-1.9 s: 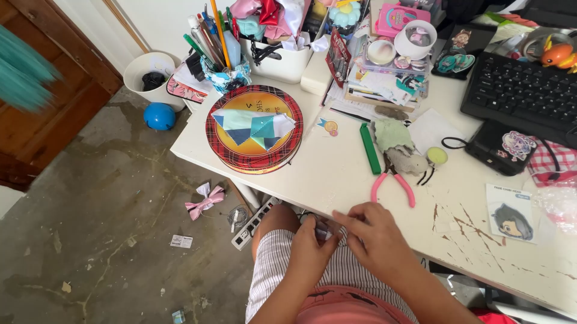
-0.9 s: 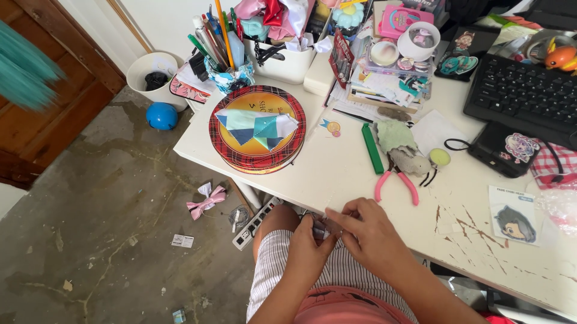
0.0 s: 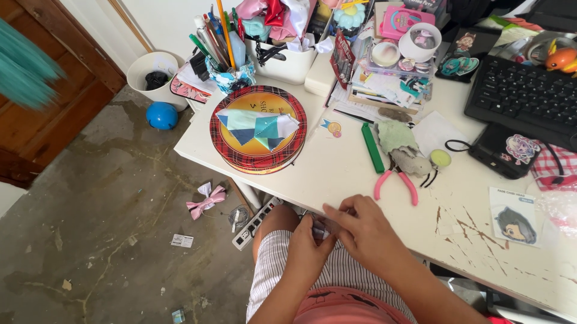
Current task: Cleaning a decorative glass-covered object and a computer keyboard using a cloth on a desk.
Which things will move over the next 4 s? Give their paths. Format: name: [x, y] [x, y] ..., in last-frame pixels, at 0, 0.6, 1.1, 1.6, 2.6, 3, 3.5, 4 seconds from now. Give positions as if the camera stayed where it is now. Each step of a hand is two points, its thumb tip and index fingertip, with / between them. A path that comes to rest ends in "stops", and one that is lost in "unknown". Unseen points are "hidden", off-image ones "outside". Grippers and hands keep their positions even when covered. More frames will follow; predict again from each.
right hand: [340, 226]/[323, 207] [346, 234]/[325, 214] [364, 188]/[352, 165] [345, 219]/[325, 197] [326, 219]/[321, 215] [327, 217]/[319, 211] [329, 221]/[313, 212] [368, 191]/[355, 171]

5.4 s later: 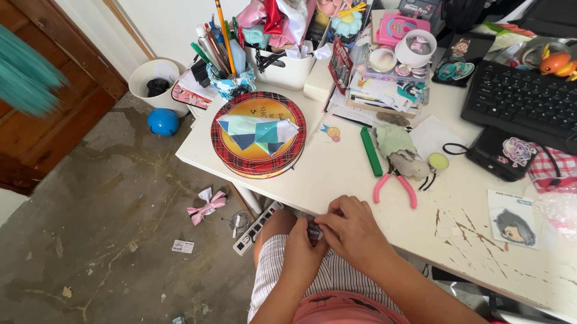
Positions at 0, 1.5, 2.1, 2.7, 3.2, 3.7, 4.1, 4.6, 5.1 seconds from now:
small clear plastic bag: [314, 230] [316, 231] [316, 232] [318, 232] [317, 231] [319, 230] [344, 206] [357, 196] [349, 179]
left hand: [327, 232]/[319, 228] [329, 234]/[318, 231] [332, 234]/[320, 231] [337, 235]/[325, 226] [334, 235]/[323, 229] [339, 231]/[326, 217] [344, 203]/[348, 200] [352, 188]/[352, 185] [342, 173]/[346, 171]
right hand: [323, 226]/[319, 221] [327, 224]/[324, 222] [369, 197]/[359, 180] [336, 227]/[325, 219] [332, 226]/[327, 220] [336, 232]/[332, 211] [357, 204]/[354, 204] [371, 191]/[369, 184] [373, 166]/[378, 150]

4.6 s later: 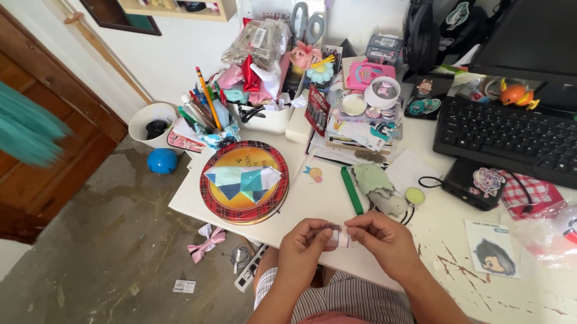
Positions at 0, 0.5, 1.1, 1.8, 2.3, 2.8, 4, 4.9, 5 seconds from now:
small clear plastic bag: [336, 238] [328, 221] [349, 243] [349, 230] [355, 222] [353, 220] [335, 201] [339, 210] [339, 210]
green bag clip: [352, 190] [350, 189] [342, 204] [347, 199] [345, 204] [345, 203] [358, 194] [346, 206] [346, 206]
left hand: [330, 232]/[331, 227] [321, 216]/[325, 214] [346, 229]/[348, 229] [344, 221]/[352, 221] [346, 219]/[349, 219] [342, 216]/[344, 214] [327, 197]/[329, 190] [349, 218]/[332, 191] [349, 217]/[334, 194]
right hand: [349, 232]/[346, 226] [352, 204]/[356, 188] [349, 194]/[344, 189] [365, 184]/[354, 181] [364, 187]/[356, 190] [369, 189]/[370, 190] [374, 212]/[370, 204] [359, 212]/[351, 198] [358, 214]/[353, 199]

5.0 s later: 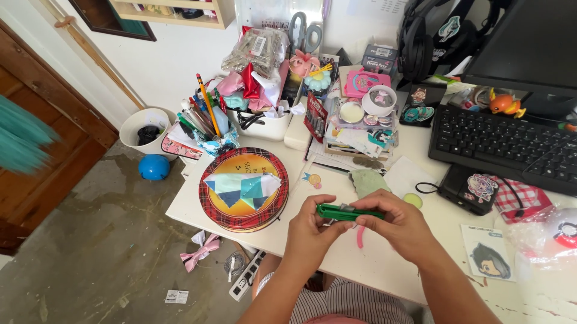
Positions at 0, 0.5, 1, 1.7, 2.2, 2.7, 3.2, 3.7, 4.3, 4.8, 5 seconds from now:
small clear plastic bag: [341, 217] [345, 220] [337, 208] [274, 146] [265, 146] [292, 144] [294, 131] [296, 122] stops
green bag clip: [347, 213] [347, 214] [340, 199] [272, 137] [263, 139] [295, 134] [299, 121] [302, 125] stops
small orange and blue sticker: [313, 180] [313, 180] [313, 180] [313, 180] [313, 180] [313, 180] [313, 180] [313, 180] [321, 197] [336, 199] [338, 188]
thin white strip: [300, 176] [300, 176] [300, 176] [300, 176] [300, 176] [300, 176] [300, 176] [300, 176] [307, 196] [312, 213] [282, 236]
left hand: [351, 224]/[335, 201] [339, 216]/[335, 215] [329, 205]/[323, 197] [254, 199]/[246, 194] [269, 205]/[246, 189] [273, 207]/[249, 188] [274, 204]/[256, 191] [274, 208]/[256, 192] [309, 207]/[304, 186] [287, 242]/[302, 230] [249, 284]/[265, 257]
right hand: [359, 220]/[353, 206] [359, 220]/[357, 212] [355, 210]/[348, 194] [282, 140]/[284, 139] [278, 142]/[274, 139] [307, 144]/[312, 141] [300, 135]/[306, 137] [293, 137]/[298, 133] [321, 194]/[312, 181] [338, 195]/[333, 185] [341, 187]/[333, 175]

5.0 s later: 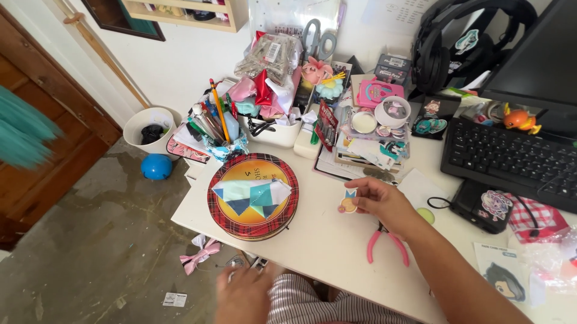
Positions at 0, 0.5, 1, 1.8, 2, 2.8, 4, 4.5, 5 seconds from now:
small orange and blue sticker: [350, 201] [332, 185] [334, 161] stops
pink-handled pliers: [383, 234] [383, 234] [383, 234] [392, 230] [394, 228] [271, 194] [269, 188] stops
pale green cleaning cloth: [380, 192] [380, 192] [380, 192] [517, 206] [486, 244] [478, 260] [402, 217] [390, 218] [379, 218]
green tealight candle: [426, 216] [426, 216] [426, 216] [426, 216] [426, 216] [426, 216] [363, 181] [287, 154] [292, 158]
thin white strip: [288, 245] [223, 289] stops
left hand: [254, 296]/[271, 268] [274, 268]/[269, 268] [342, 234]/[339, 220] [376, 243]/[378, 222] [375, 238]/[376, 216] [253, 202]/[255, 196] [346, 217]/[339, 194] [291, 218]/[285, 201] [334, 215]/[332, 196]
right hand: [354, 200]/[346, 187] [342, 183]/[346, 177] [362, 169]/[357, 164] [553, 197]/[561, 189] [502, 211]/[493, 214] [449, 232]/[443, 207] [359, 192]/[365, 167] [291, 163]/[296, 153] [339, 187]/[344, 179]

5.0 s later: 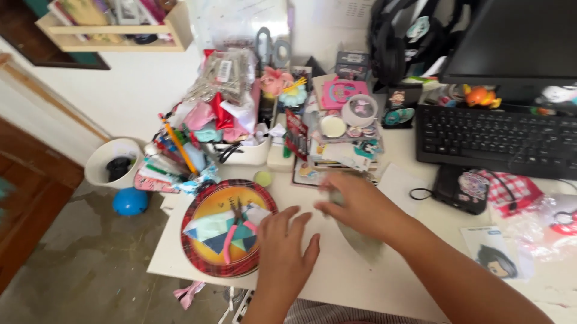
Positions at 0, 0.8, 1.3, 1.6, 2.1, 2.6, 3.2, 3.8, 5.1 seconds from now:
pale green cleaning cloth: [361, 232] [393, 255] stops
white paper square: [399, 187] [399, 187] [405, 190] [403, 182] [416, 167] [417, 144] [399, 142] [376, 146] [364, 139]
left hand: [316, 236]/[309, 215] [381, 194]/[383, 192] [389, 212]/[394, 197] [394, 194]/[392, 194] [405, 144]/[402, 143] [356, 141]/[363, 127] [364, 127]/[371, 124] [354, 129]/[368, 114] [352, 134]/[362, 119]
right hand: [315, 204]/[320, 193] [416, 211]/[416, 207] [444, 188]/[442, 178] [463, 188]/[460, 181] [435, 177]/[432, 171] [438, 152]/[438, 142] [419, 149]/[420, 136] [385, 152]/[392, 145] [377, 139]/[377, 135]

